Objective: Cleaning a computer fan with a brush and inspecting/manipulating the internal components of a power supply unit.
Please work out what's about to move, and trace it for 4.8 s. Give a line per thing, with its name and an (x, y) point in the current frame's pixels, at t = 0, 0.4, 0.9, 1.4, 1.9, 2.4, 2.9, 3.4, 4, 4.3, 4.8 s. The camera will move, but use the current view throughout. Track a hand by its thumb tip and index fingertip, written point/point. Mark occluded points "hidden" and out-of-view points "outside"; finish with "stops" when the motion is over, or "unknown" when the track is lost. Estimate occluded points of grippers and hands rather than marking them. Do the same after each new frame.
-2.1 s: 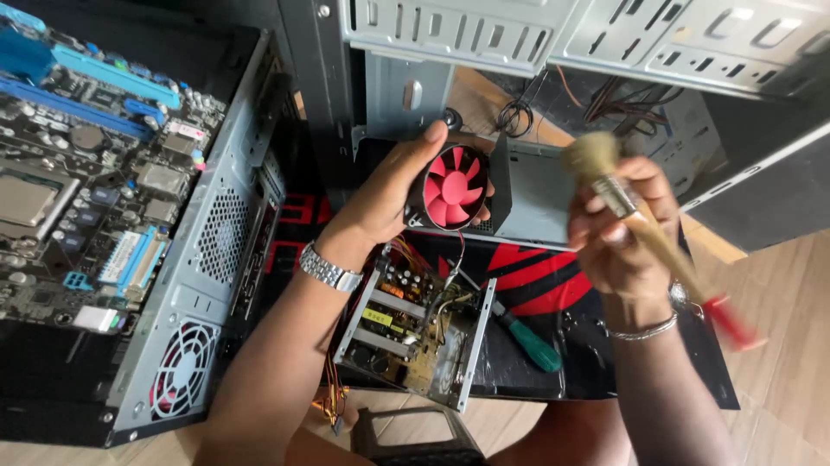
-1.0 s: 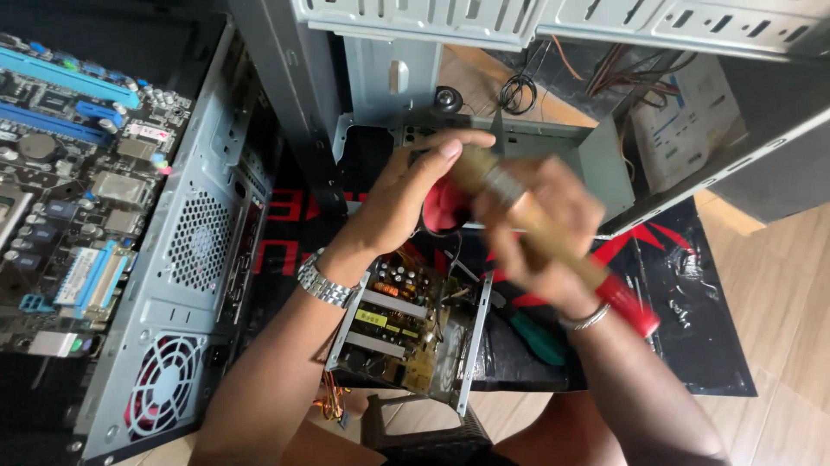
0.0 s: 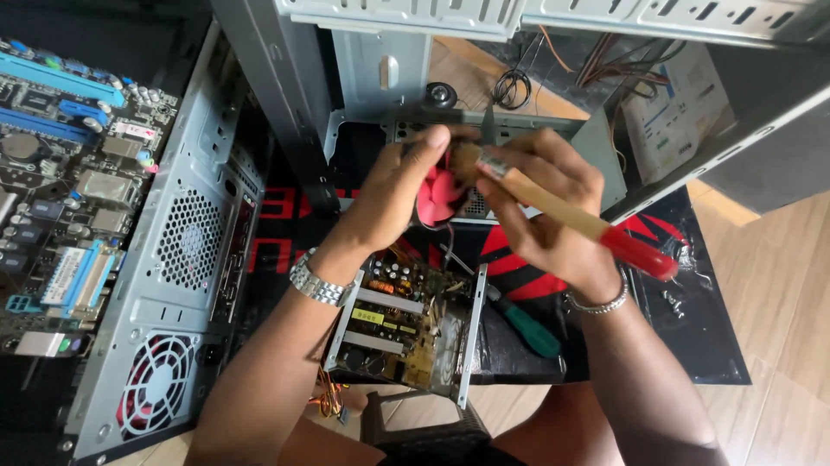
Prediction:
black computer fan with red blades: (440, 190) (446, 172) (446, 172) (441, 190) (439, 182) (435, 184) (435, 176) (435, 129) (452, 149) (452, 155) (447, 175)
wooden paintbrush with red tip: (555, 208) (539, 236) (537, 237) (553, 213) (554, 203) (551, 206) (556, 192) (497, 241) (531, 232) (553, 219) (566, 212)
left hand: (444, 132)/(489, 138) (441, 140)/(479, 140) (422, 121)/(485, 141) (443, 121)/(499, 141) (431, 115)/(492, 131) (421, 137)/(472, 147) (415, 108)/(473, 112) (411, 115)/(391, 101) (422, 130)/(472, 122) (434, 135)/(470, 124) (432, 136)/(472, 124)
right hand: (483, 181)/(478, 160) (465, 221)/(454, 220) (469, 204)/(471, 211) (484, 193)/(480, 186) (472, 175)/(481, 176) (481, 183)/(483, 190) (483, 165)/(492, 170) (466, 208)/(453, 171) (462, 212)/(473, 221) (469, 204)/(494, 217) (481, 191)/(488, 188)

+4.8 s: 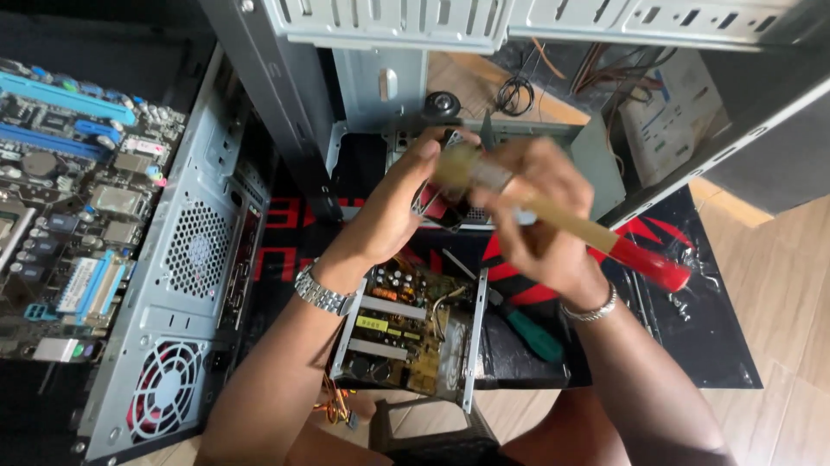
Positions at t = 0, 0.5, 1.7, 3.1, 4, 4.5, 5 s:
black computer fan with red blades: (444, 184) (438, 167) (466, 179) (446, 174) (440, 197) (429, 183) (430, 167)
wooden paintbrush with red tip: (558, 217) (557, 216) (619, 167) (564, 216) (550, 226) (538, 227) (533, 243)
left hand: (427, 147)/(466, 134) (428, 153)/(454, 114) (467, 230)/(468, 138) (418, 148)/(457, 124) (431, 137)/(458, 178) (421, 129)/(453, 152) (402, 138)/(451, 120)
right hand: (474, 199)/(482, 196) (468, 197)/(477, 170) (528, 137)/(523, 129) (461, 220)/(458, 206) (473, 189)/(489, 201) (455, 208)/(461, 209) (437, 231)/(445, 234)

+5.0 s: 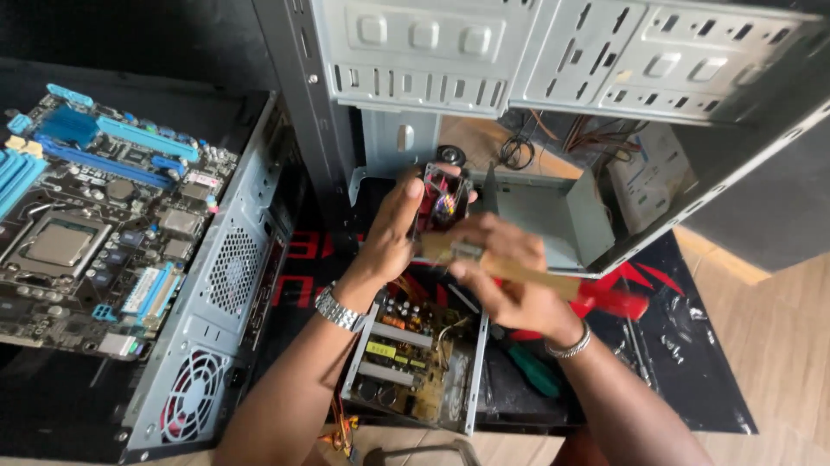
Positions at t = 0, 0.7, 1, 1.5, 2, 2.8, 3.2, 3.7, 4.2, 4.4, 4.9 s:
black computer fan with red blades: (441, 207) (440, 207) (434, 207) (436, 209) (447, 223) (445, 236) (455, 233) (468, 246) (479, 257) (496, 255) (504, 255)
wooden paintbrush with red tip: (529, 276) (562, 222) (561, 221) (564, 214) (569, 233) (559, 235) (563, 227) (566, 223) (556, 191) (550, 191) (585, 184)
left hand: (419, 181)/(460, 169) (463, 272)/(447, 150) (461, 269)/(438, 149) (465, 272)/(441, 153) (469, 283)/(472, 176) (490, 292)/(481, 174) (486, 286)/(477, 173) (465, 217)/(482, 183) (467, 200)/(511, 216) (473, 205)/(515, 218) (492, 205)/(525, 222)
right hand: (445, 262)/(452, 265) (497, 205)/(494, 215) (490, 213)/(488, 228) (500, 204)/(493, 215) (473, 240)/(475, 229) (468, 244)/(478, 231) (480, 220)/(493, 215) (483, 229)/(497, 239) (524, 203)/(510, 198) (519, 199)/(502, 189) (556, 190)/(537, 172)

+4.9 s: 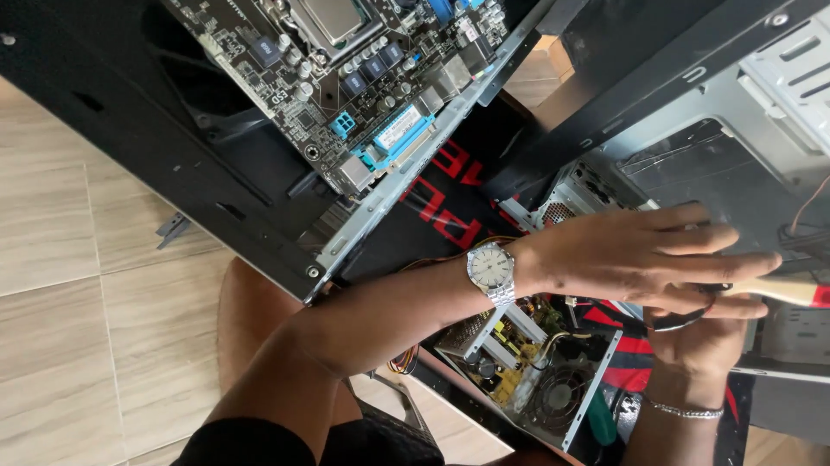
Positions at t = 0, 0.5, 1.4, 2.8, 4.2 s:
black computer fan with red blades: (682, 312) (684, 324) (682, 330) (810, 313) outside
wooden paintbrush with red tip: (773, 287) (797, 306) (797, 310) (803, 439) outside
left hand: (693, 255)/(762, 307) (712, 269)/(772, 316) (726, 284)/(782, 320) (829, 333)/outside outside/(692, 463)
right hand: (732, 272)/(724, 242) (740, 266)/(753, 253) (728, 261)/(741, 249) (751, 368)/(740, 354) outside

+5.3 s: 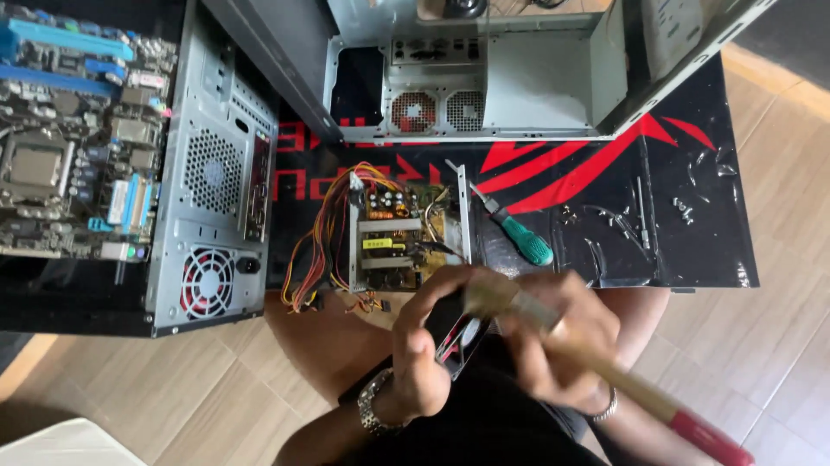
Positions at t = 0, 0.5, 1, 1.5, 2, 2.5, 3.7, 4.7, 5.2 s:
black computer fan with red blades: (458, 334) (448, 327) (448, 305) (450, 322) (429, 314) (413, 312) (340, 332) (423, 331) (445, 359)
wooden paintbrush with red tip: (603, 369) (586, 373) (522, 408) (508, 434) (510, 413) (507, 402) (559, 118) (537, 118) (537, 118)
left hand: (406, 335)/(482, 277) (409, 320)/(471, 261) (409, 289)/(469, 256) (425, 278)/(479, 283) (412, 299)/(457, 264) (385, 303)/(426, 259) (302, 353)/(335, 281) (414, 341)/(433, 258) (430, 432)/(452, 301)
right hand: (508, 343)/(514, 356) (521, 298)/(506, 295) (478, 380)/(464, 345) (483, 401)/(461, 379) (488, 375)/(470, 339) (464, 359)/(460, 340) (530, 160)/(555, 132) (441, 371)/(441, 295) (450, 422)/(472, 306)

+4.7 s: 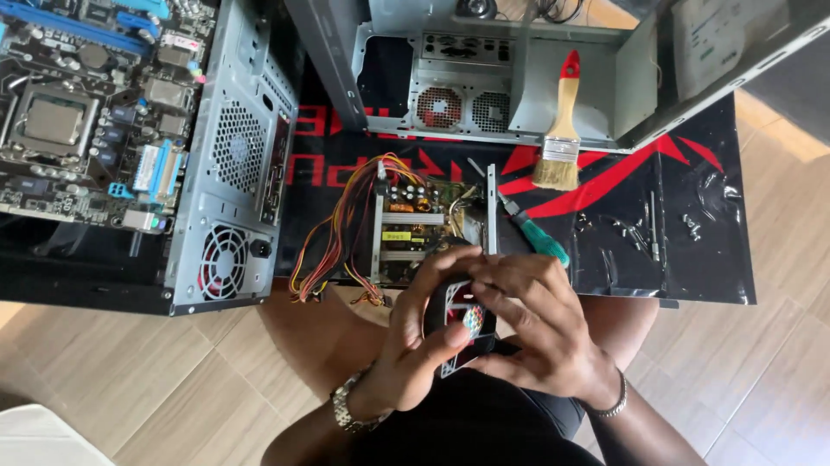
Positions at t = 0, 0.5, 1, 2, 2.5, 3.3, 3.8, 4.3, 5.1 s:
black computer fan with red blades: (462, 324) (486, 352) (455, 316) (424, 302) (482, 384) (459, 295) (488, 354) (408, 372) (423, 216)
open power supply unit with wires: (432, 227) (432, 227) (432, 227) (432, 227) (432, 227) (432, 227) (426, 249) (421, 256) (448, 273)
left hand: (464, 332)/(474, 251) (478, 424)/(491, 295) (443, 368)/(426, 261) (421, 383)/(386, 269) (449, 446)/(513, 336) (477, 301)/(463, 263) (472, 331)/(482, 321) (411, 348)/(417, 338) (426, 238)/(403, 217)
right hand: (473, 365)/(478, 289) (484, 416)/(515, 302) (483, 369)/(517, 288) (507, 320)/(517, 274) (520, 335)/(535, 325) (496, 195)/(478, 171) (493, 228)/(483, 209) (493, 284)/(483, 264) (490, 216)/(482, 215)

